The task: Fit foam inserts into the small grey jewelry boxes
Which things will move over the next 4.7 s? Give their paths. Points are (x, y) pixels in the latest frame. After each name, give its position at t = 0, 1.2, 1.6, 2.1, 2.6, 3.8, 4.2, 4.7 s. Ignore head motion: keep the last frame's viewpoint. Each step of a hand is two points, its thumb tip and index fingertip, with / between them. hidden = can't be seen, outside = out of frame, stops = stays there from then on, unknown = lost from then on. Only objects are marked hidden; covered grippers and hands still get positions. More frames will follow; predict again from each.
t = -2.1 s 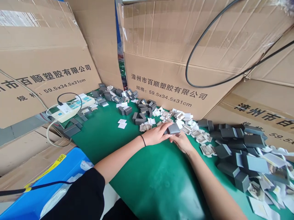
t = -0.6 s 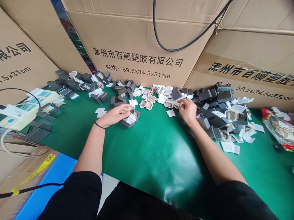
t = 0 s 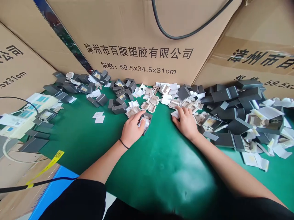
small grey hinged jewelry box: (145, 122) (158, 103) (159, 103) (157, 103) (160, 104) (161, 105) (162, 103) (162, 102)
flat white insert card: (175, 114) (172, 94) (171, 94) (170, 96) (175, 98) (160, 105) stops
left hand: (144, 119)/(146, 111) (161, 109)/(160, 90) (164, 111)/(159, 89) (161, 110)/(158, 90) (163, 112)/(159, 90) (166, 113)/(162, 91) (165, 110)/(159, 87) (165, 110)/(159, 87)
right hand: (174, 116)/(174, 108) (171, 95)/(175, 94) (172, 95)/(174, 93) (172, 97)/(174, 88) (178, 99)/(177, 93) (167, 109)/(162, 101) (167, 108)/(161, 100) (168, 108)/(164, 100)

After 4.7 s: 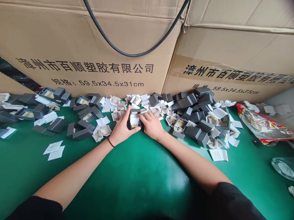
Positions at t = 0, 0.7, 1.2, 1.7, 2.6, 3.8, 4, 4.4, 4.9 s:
small grey hinged jewelry box: (135, 119) (134, 121) (137, 126) (137, 127) (137, 123) (133, 136) stops
flat white insert card: (135, 120) (144, 114) (141, 114) (139, 118) (138, 118) (131, 120) (128, 116) stops
white molded box insert: hidden hidden hidden hidden hidden hidden (142, 114) (137, 121) (136, 117)
left hand: (140, 127)/(129, 105) (141, 129)/(131, 106) (141, 132)/(134, 108) (142, 134)/(135, 108) (141, 132)/(134, 108) (133, 124)/(136, 119) (128, 119)/(133, 117) (129, 122)/(131, 115) (130, 121)/(130, 118)
right hand: (143, 123)/(138, 115) (147, 114)/(146, 112) (146, 115)/(147, 115) (144, 118)/(141, 117) (143, 119)/(138, 116) (148, 114)/(142, 110) (144, 113)/(141, 112) (135, 122)/(136, 118) (142, 115)/(134, 119)

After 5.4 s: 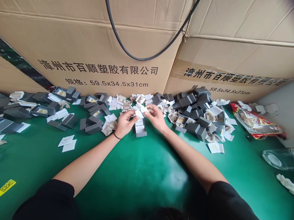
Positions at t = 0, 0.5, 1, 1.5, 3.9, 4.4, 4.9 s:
white molded box insert: (144, 110) (142, 113) (144, 114) (140, 117) (137, 114) (136, 112) (139, 114)
left hand: (139, 118)/(138, 114) (140, 120)/(139, 118) (136, 117)/(138, 112) (136, 116)/(137, 107) (131, 113)/(130, 104) (132, 114)/(132, 106) (135, 115)/(135, 106)
right hand: (145, 112)/(144, 108) (140, 123)/(141, 106) (144, 117)/(139, 108) (141, 118)/(135, 109) unknown

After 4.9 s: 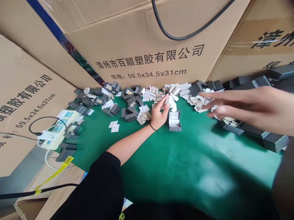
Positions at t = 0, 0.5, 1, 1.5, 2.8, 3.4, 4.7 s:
small grey hinged jewelry box: (175, 121) (175, 121) (175, 121) (175, 121) (178, 131) (175, 116) (178, 113)
flat white insert card: (171, 103) (172, 103) (175, 103) (179, 103) hidden hidden hidden
white molded box insert: (173, 104) (175, 104) (177, 104) (180, 103) (197, 118) (197, 104) (181, 114)
left hand: (168, 105)/(168, 95) (171, 106)/(174, 99) (173, 108)/(177, 99) (174, 108)/(178, 97) (170, 135)/(185, 121) (176, 121)/(175, 109) (177, 120)/(176, 106)
right hand: (209, 108)/(200, 93) (178, 112)/(175, 94) (176, 110)/(174, 96) (179, 108)/(177, 97) (201, 118)/(199, 110) (200, 108)/(198, 100) (182, 121)/(179, 108)

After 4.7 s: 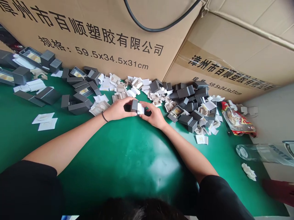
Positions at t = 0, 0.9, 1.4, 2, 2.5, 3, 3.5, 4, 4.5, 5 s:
right hand: (141, 115)/(139, 103) (142, 114)/(140, 110) (143, 116)/(140, 112) (142, 117)/(138, 110) (137, 113)/(139, 104) (139, 114)/(138, 108) (139, 116)/(137, 110) (138, 115)/(137, 111) (139, 114)/(136, 112) (140, 115)/(137, 115)

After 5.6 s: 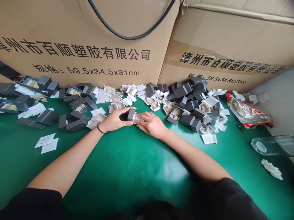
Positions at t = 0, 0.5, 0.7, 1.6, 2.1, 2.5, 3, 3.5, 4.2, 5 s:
small grey hinged jewelry box: (134, 117) (134, 114) (135, 115) (135, 120) (137, 123) (142, 121) (143, 121) (139, 123) (140, 120) (142, 123)
white molded box insert: (137, 119) (136, 116) (136, 118) (136, 124) (137, 128) (142, 128) (142, 128) (137, 127) (140, 123) (142, 125)
left hand: (133, 123)/(135, 108) (134, 121)/(134, 106) (135, 121)/(137, 109) (136, 116)/(139, 111) (138, 117)/(141, 111) (142, 127)/(144, 110) (142, 125)/(145, 114) (139, 120)/(144, 117) (137, 115)/(143, 118) (140, 119)/(145, 117)
right hand: (138, 127)/(133, 122) (136, 129)/(135, 122) (137, 125)/(139, 125) (143, 120)/(138, 116) (139, 121)/(142, 122) (144, 119)/(139, 116) (143, 119)/(144, 113) (142, 117)/(142, 115) (144, 117)/(139, 115) (145, 112)/(148, 116)

